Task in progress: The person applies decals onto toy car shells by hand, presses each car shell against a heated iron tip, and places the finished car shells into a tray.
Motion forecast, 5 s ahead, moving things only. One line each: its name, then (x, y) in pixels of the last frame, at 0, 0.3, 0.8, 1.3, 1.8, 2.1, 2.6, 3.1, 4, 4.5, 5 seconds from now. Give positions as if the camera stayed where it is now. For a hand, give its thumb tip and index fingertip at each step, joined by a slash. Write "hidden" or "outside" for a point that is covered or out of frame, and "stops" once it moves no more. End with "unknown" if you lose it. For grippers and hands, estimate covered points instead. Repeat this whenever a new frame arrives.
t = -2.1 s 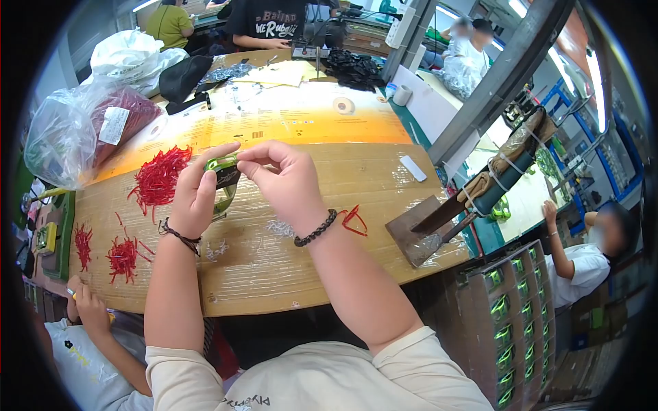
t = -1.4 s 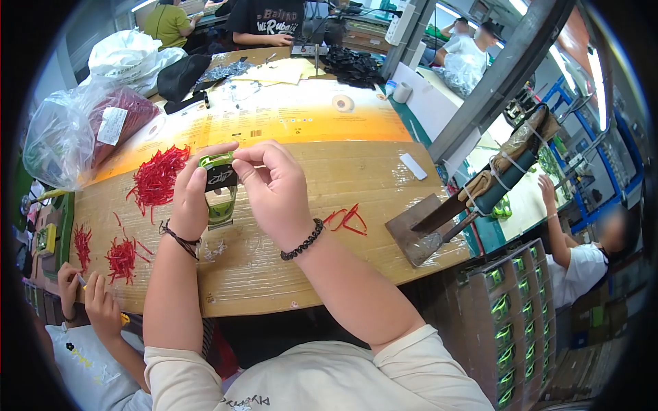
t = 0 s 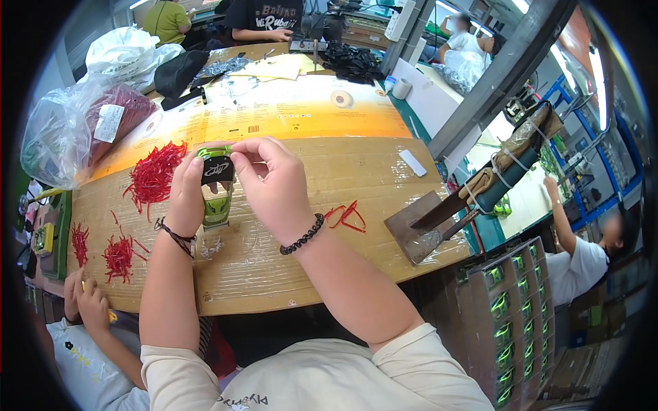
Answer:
metallic green toy car shell: (217, 183) (218, 182) (217, 184) (217, 183) (214, 180) (214, 176) (203, 174) (218, 162) stops
left hand: (197, 156)/(226, 148) (200, 160)/(222, 149) (200, 155)/(226, 150) (199, 157)/(224, 149) (197, 155)/(219, 144) (197, 159)/(219, 145) (182, 156)/(212, 144) (208, 155)/(228, 135) (208, 152)/(221, 134) (211, 156)/(224, 135) (208, 155)/(220, 142)
right hand: (236, 158)/(238, 153) (237, 158)/(237, 156) (236, 158)/(236, 153) (238, 160)/(237, 155) (230, 176)/(228, 154) (226, 187)/(231, 152) (214, 200)/(220, 143) (229, 185)/(226, 140) (221, 186)/(212, 151) (220, 197)/(213, 152) (221, 195)/(210, 151)

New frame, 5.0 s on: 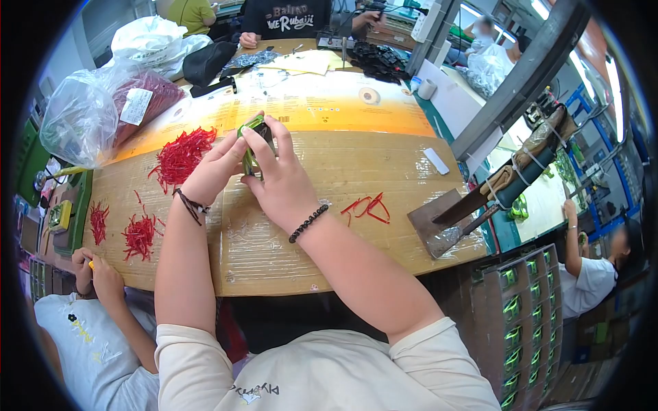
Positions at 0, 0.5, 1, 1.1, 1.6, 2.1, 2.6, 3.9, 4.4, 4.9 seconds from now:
metallic green toy car shell: (254, 148) (253, 147) (253, 149) (254, 149) (351, 338) (444, 275) (458, 271) (459, 269) (459, 269) (470, 266)
left hand: (242, 139)/(253, 128) (240, 140)/(253, 130) (242, 141)/(255, 124) (244, 143)/(256, 122) (199, 128)/(235, 105) (209, 136)/(244, 110) (212, 136)/(243, 112) (217, 143)/(249, 117) stops
right hand: (252, 178)/(247, 133) (250, 180)/(245, 136) (249, 177)/(245, 136) (250, 176)/(246, 136) (372, 365)/(375, 285) (468, 278)/(459, 255) (482, 276)/(472, 253) (483, 273)/(469, 249) (483, 272)/(475, 246) (490, 268)/(477, 246)

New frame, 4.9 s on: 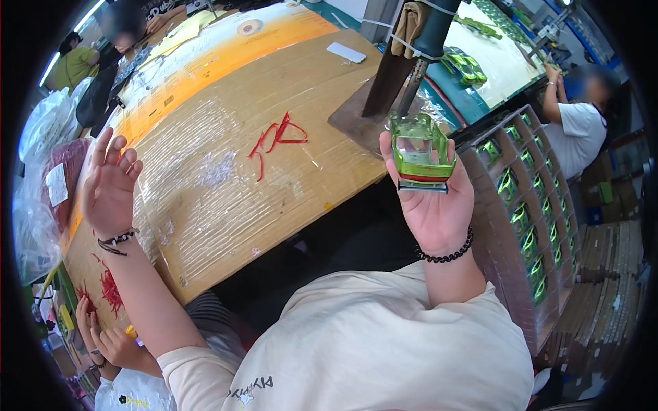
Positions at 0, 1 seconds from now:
metallic green toy car shell: (422, 152) (404, 152)
right hand: (453, 145)/(420, 122) (430, 140)/(393, 125)

